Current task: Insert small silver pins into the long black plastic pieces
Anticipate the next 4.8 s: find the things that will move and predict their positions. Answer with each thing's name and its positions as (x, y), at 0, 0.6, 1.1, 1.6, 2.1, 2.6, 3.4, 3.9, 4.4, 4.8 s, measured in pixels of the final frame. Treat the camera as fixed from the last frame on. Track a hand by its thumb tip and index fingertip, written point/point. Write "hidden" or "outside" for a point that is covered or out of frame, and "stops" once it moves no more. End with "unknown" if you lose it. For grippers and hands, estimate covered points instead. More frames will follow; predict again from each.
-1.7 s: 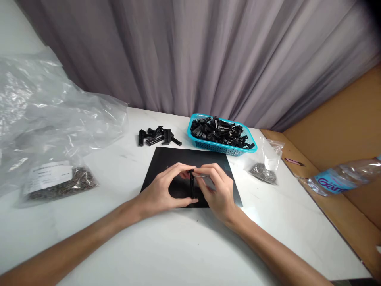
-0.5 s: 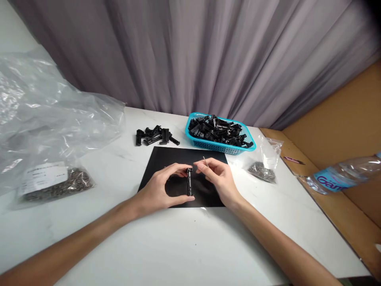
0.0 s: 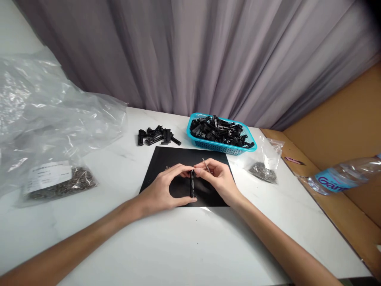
long black plastic piece: (192, 184) (190, 186) (191, 184) (190, 185) (189, 185) (188, 185) (169, 155) (172, 156) (172, 158) (174, 160)
thin silver metal tool: (206, 165) (205, 165) (205, 169) (197, 170) (196, 171) (194, 172) hidden hidden (190, 182) (195, 180)
left hand: (195, 199)/(195, 174) (193, 199)/(195, 175) (193, 200)/(194, 172) (193, 200)/(192, 174) (192, 200)/(192, 173) (192, 199)/(192, 172) (175, 165)/(170, 142) (178, 166)/(173, 144) (177, 168)/(173, 145) (178, 169)/(176, 148)
right hand: (196, 171)/(196, 170) (194, 172)/(195, 171) (209, 159)/(204, 166) (203, 163)/(198, 168) (201, 167)/(196, 170) (199, 167)/(193, 171) (192, 171)/(182, 166) (184, 176)/(179, 169) (186, 175)/(184, 175) (184, 179)/(179, 172)

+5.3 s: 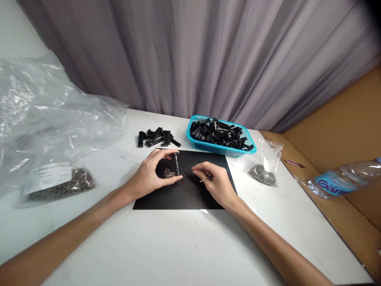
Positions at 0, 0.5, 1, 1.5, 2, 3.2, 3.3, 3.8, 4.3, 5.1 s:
long black plastic piece: (176, 164) (181, 170) (182, 171) (183, 173) (184, 175) (186, 186) (186, 187) (183, 175) stops
thin silver metal tool: (203, 180) (209, 178) hidden hidden hidden hidden hidden (201, 169) (194, 181) (207, 174)
left hand: (181, 176)/(179, 153) (183, 181)/(184, 157) (184, 184)/(184, 159) (186, 186)/(186, 160) (184, 184)/(188, 160) (184, 191)/(194, 173) (183, 190)/(194, 173) (185, 187)/(188, 163) (184, 186)/(186, 164) (186, 184)/(182, 161)
right hand: (195, 171)/(192, 172) (194, 175)/(193, 179) (194, 173)/(193, 175) (191, 179)/(192, 177) (188, 183)/(188, 185) (184, 199)/(190, 199) (183, 198)/(189, 199) (202, 170)/(197, 174) (202, 172)/(197, 178) (220, 158)/(213, 170)

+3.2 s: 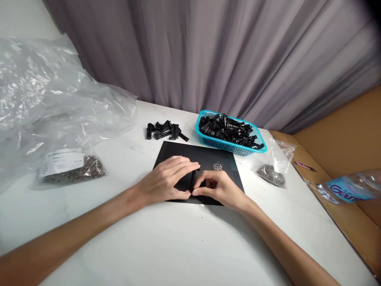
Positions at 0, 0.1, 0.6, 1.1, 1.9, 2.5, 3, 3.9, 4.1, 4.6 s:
long black plastic piece: (193, 180) (193, 180) (191, 168) (190, 168) (189, 167) (201, 160) (256, 141) hidden hidden hidden
long black plastic piece: (149, 131) (149, 131) (149, 131) (149, 131) (149, 131) (149, 131) hidden hidden hidden (163, 140)
thin silver metal tool: hidden hidden (210, 163) (202, 175) (217, 168) (213, 159) hidden hidden hidden (198, 183)
left hand: (191, 184)/(203, 167) (190, 183)/(203, 167) (192, 180)/(197, 157) (191, 179)/(194, 157) (193, 177)/(191, 154) (196, 177)/(190, 152) (156, 140)/(156, 131) (153, 140)/(152, 130) (154, 140)/(152, 130) (172, 143)/(169, 128)
right hand: (191, 192)/(196, 192) (190, 191)/(195, 192) (212, 164)/(206, 168) (212, 166)/(205, 172) (231, 152)/(223, 165) (211, 161)/(209, 161) (258, 138)/(256, 138) (192, 182)/(187, 166) (193, 179)/(189, 170) (197, 181)/(189, 173)

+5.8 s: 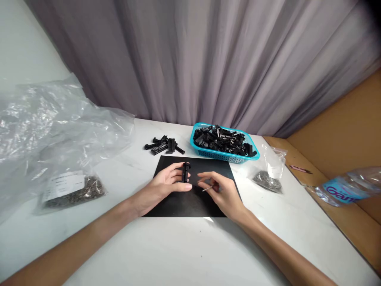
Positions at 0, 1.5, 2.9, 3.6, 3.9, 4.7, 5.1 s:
long black plastic piece: (185, 173) (189, 182) (194, 189) (193, 191) (192, 185) (188, 179) (186, 180)
thin silver metal tool: (208, 188) (203, 189) (206, 195) (206, 201) (208, 177) (199, 187) (197, 189)
small silver pin: hidden (192, 193) (195, 203) hidden hidden hidden hidden
left hand: (191, 183)/(190, 164) (188, 192)/(192, 169) (192, 201)/(199, 174) (190, 198)/(200, 178) (194, 198)/(193, 172) (192, 192)/(189, 169) (188, 191)/(186, 169)
right hand: (201, 184)/(197, 178) (195, 192)/(193, 194) (197, 200)/(196, 204) (194, 205)/(197, 205) (204, 182)/(201, 189) (205, 179)/(198, 185) (204, 183)/(194, 188)

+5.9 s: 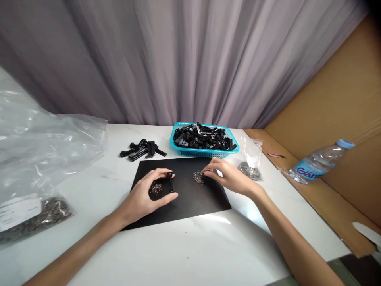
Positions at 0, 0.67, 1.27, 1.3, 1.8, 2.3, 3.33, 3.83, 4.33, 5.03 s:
long black plastic piece: (171, 183) (171, 182) (172, 184) (172, 184) (175, 189) (170, 177) (159, 176) (161, 176) (162, 175) (179, 192)
left hand: (175, 194)/(172, 174) (175, 191)/(171, 173) (175, 194)/(173, 175) (175, 195)/(173, 176) (177, 200)/(179, 173) (173, 190)/(178, 184) (162, 189)/(165, 192) unknown
right hand: (204, 171)/(201, 173) (213, 174)/(196, 167) (207, 168)/(204, 171) (207, 168)/(203, 171) (193, 178)/(187, 179) (182, 183)/(179, 192) (168, 191)/(170, 194) unknown

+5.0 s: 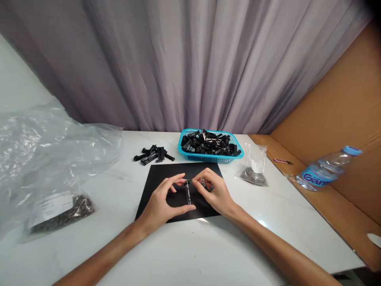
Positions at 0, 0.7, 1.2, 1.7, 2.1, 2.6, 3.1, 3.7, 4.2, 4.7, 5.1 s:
thin silver metal tool: hidden hidden hidden (193, 197) (194, 193) (196, 188) (197, 183) (195, 187) stops
left hand: (193, 204)/(184, 175) (194, 209)/(188, 187) (194, 211)/(189, 189) (194, 208)/(189, 188) (194, 211)/(188, 188) (193, 212)/(189, 190) stops
right hand: (196, 181)/(193, 184) (193, 187)/(192, 191) (195, 188)/(193, 194) (193, 191)/(190, 193) (193, 183)/(192, 187) (189, 186)/(192, 189) (197, 175)/(196, 183) (198, 180)/(194, 186) (199, 178)/(195, 184) (199, 183)/(192, 186) (197, 184)/(193, 187)

